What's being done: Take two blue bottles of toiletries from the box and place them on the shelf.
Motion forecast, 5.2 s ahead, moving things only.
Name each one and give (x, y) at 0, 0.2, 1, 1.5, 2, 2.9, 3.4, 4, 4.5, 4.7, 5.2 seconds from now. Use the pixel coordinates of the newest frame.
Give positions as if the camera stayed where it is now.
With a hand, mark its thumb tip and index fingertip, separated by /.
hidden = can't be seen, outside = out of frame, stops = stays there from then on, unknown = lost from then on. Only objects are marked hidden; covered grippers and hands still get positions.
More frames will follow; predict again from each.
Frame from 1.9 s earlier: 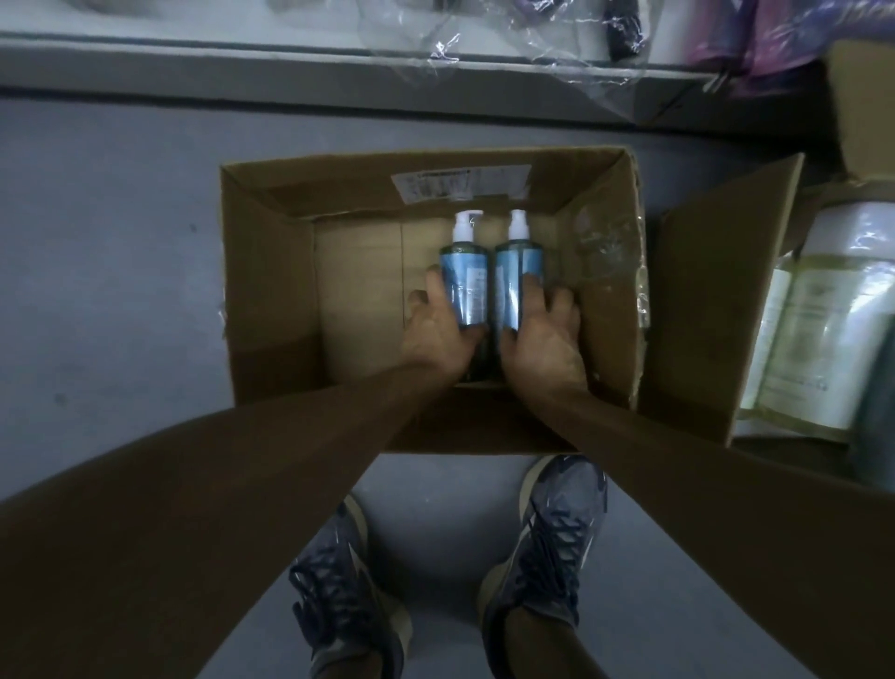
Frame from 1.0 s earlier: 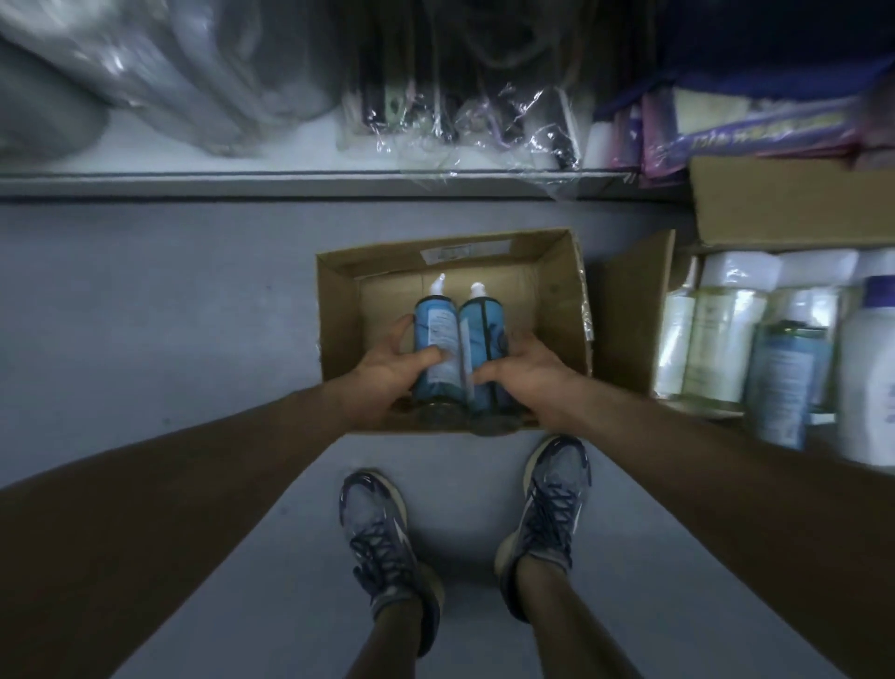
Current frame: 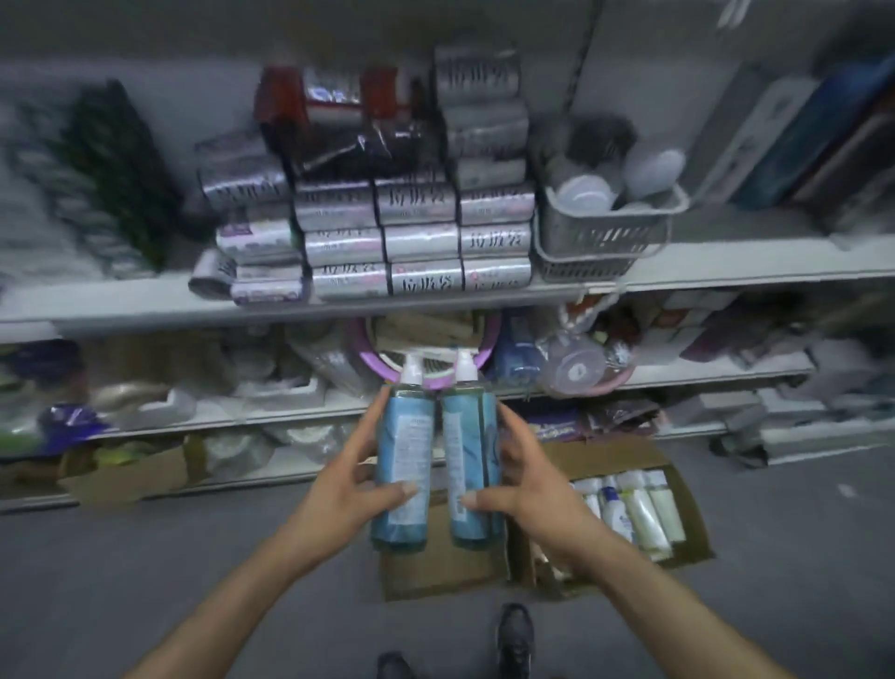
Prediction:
blue pump bottle: (406, 462) (432, 379) outside outside outside outside outside outside outside outside outside
blue pump bottle: (473, 459) (508, 381) outside outside outside outside outside outside stops
left hand: (419, 484)/(385, 391) (443, 409)/(396, 289) outside outside outside outside outside outside outside outside outside
right hand: (463, 502)/(488, 402) (492, 433)/(519, 328) outside outside outside outside outside outside outside outside outside

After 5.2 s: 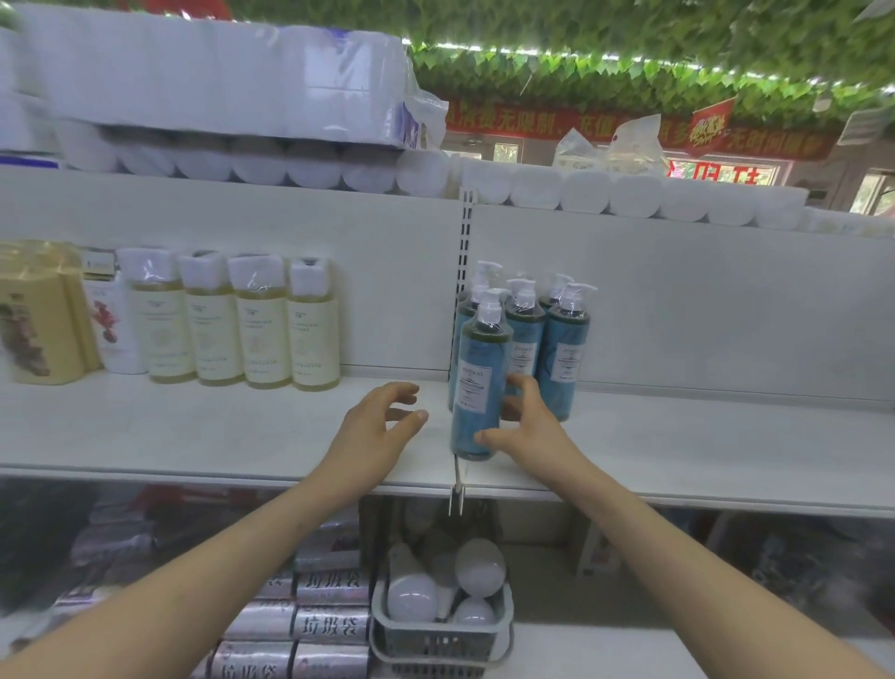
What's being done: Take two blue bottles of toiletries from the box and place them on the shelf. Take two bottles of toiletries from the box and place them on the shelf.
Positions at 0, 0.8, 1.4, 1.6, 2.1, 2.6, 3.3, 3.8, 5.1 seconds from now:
left hand: (422, 407)/(417, 385) (414, 402)/(411, 382) (418, 412)/(413, 392) (429, 431)/(422, 406) (479, 549)/(465, 487) outside outside outside outside
right hand: (471, 435)/(498, 381) (467, 417)/(492, 383) (475, 426)/(494, 395) (489, 429)/(503, 397) (519, 548)/(518, 491) outside outside outside outside

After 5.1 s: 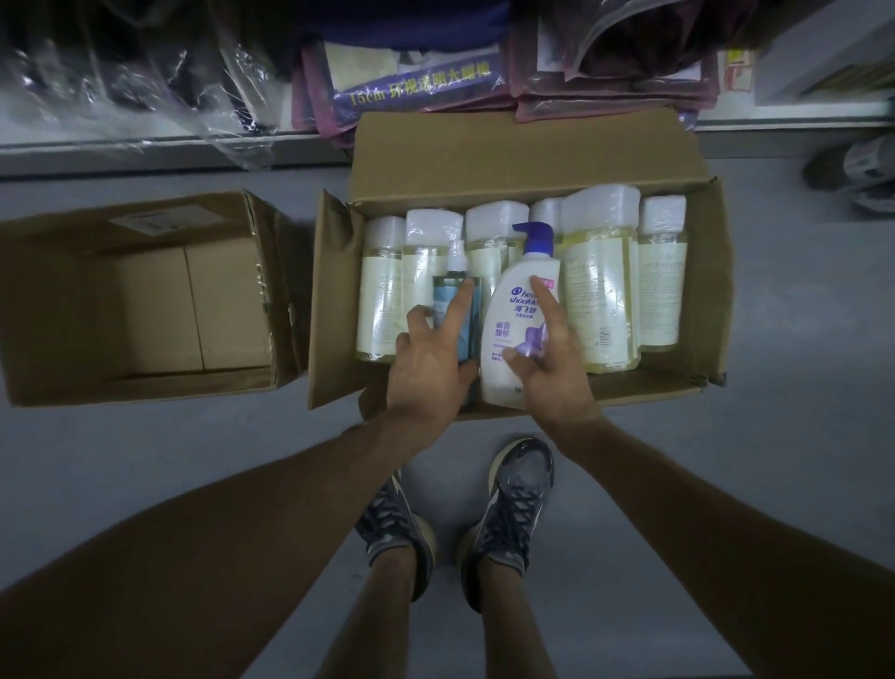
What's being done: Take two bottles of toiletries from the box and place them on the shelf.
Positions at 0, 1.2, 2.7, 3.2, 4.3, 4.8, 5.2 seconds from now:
blue pump bottle: (456, 315) (423, 341) hidden hidden hidden hidden hidden
white Head & Shoulders shampoo bottle: (517, 325) (484, 334) hidden hidden hidden hidden hidden
left hand: (473, 359)/(461, 280) (445, 354)/(416, 292) unknown
right hand: (508, 354)/(537, 282) (478, 370)/(514, 295) unknown

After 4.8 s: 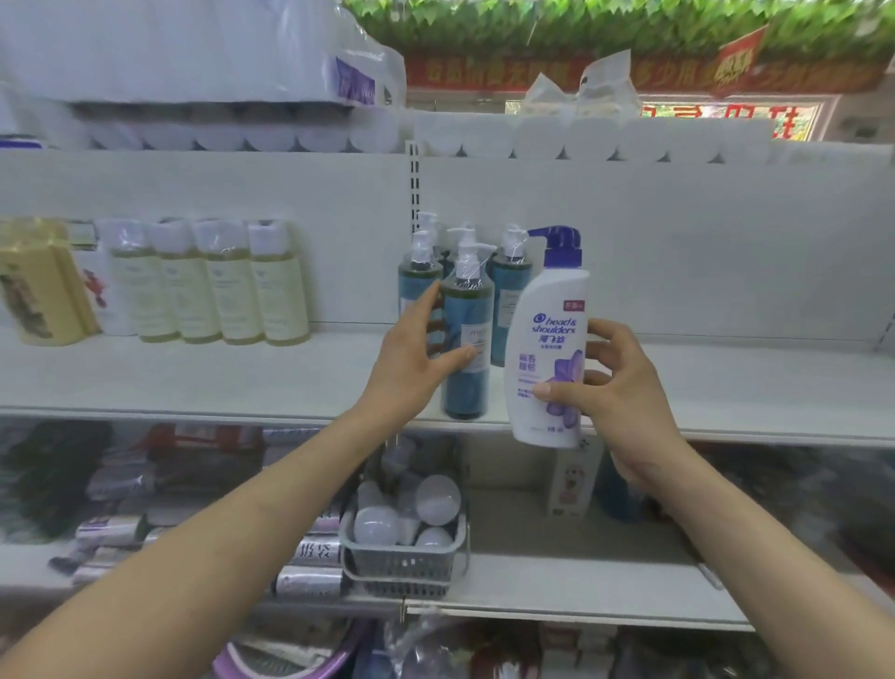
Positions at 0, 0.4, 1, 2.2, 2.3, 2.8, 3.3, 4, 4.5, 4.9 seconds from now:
blue pump bottle: (467, 343) (468, 342) (461, 329) (466, 320) stops
white Head & Shoulders shampoo bottle: (547, 350) (554, 339) (558, 329) (560, 327) (554, 327) (365, 365) outside outside outside outside
left hand: (472, 350)/(450, 286) (467, 417)/(459, 335) (453, 396)/(447, 321) (459, 366)/(443, 297) (454, 362)/(433, 299) (372, 406)/(334, 323) outside outside outside outside
right hand: (533, 388)/(572, 328) (540, 369)/(579, 315) (544, 356)/(578, 309) (550, 356)/(581, 307) (542, 355)/(574, 305) (369, 408)/(396, 329) outside outside outside outside

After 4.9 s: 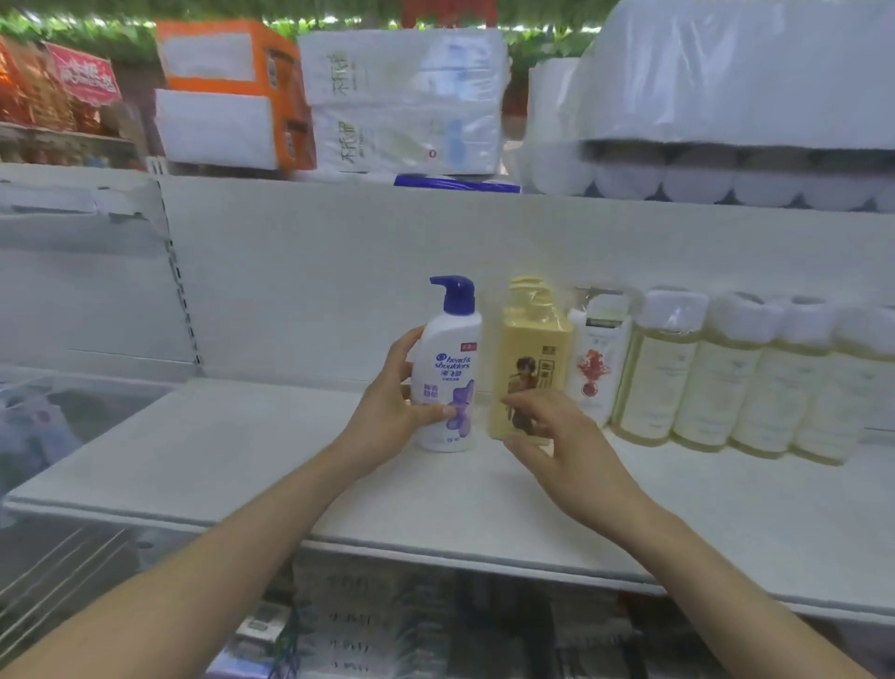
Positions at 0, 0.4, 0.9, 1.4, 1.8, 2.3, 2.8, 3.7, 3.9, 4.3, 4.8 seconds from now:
white Head & Shoulders shampoo bottle: (446, 374) (460, 354) (469, 347) stops
left hand: (464, 407)/(431, 331) (472, 400)/(451, 316) (477, 391)/(447, 309) (457, 395)/(421, 320) (583, 457)/(556, 371) unknown
right hand: (509, 436)/(500, 401) (510, 451)/(501, 407) (510, 441)/(501, 386) (511, 442)/(507, 385) (675, 527)/(672, 443) unknown

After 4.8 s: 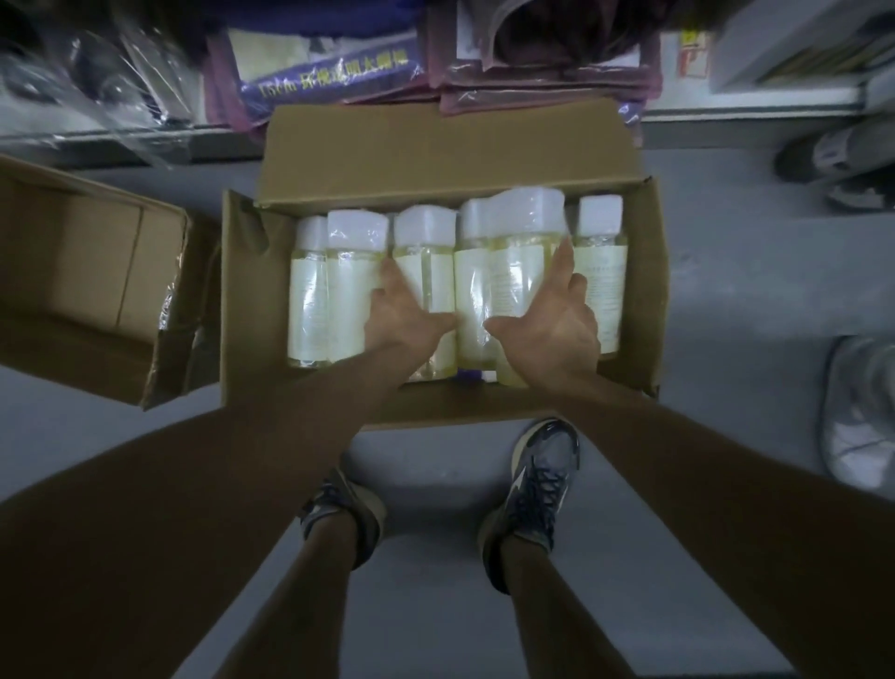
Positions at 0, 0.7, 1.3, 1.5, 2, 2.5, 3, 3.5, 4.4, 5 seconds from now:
pale yellow bottle with white cap: (425, 290) (145, 185) hidden hidden hidden hidden hidden hidden hidden hidden
pale yellow bottle with white cap: (527, 284) (533, 218) hidden hidden hidden hidden hidden hidden hidden hidden
left hand: (456, 314)/(385, 257) (376, 314)/(259, 184) unknown
right hand: (493, 318)/(570, 244) (452, 329)/(581, 179) unknown

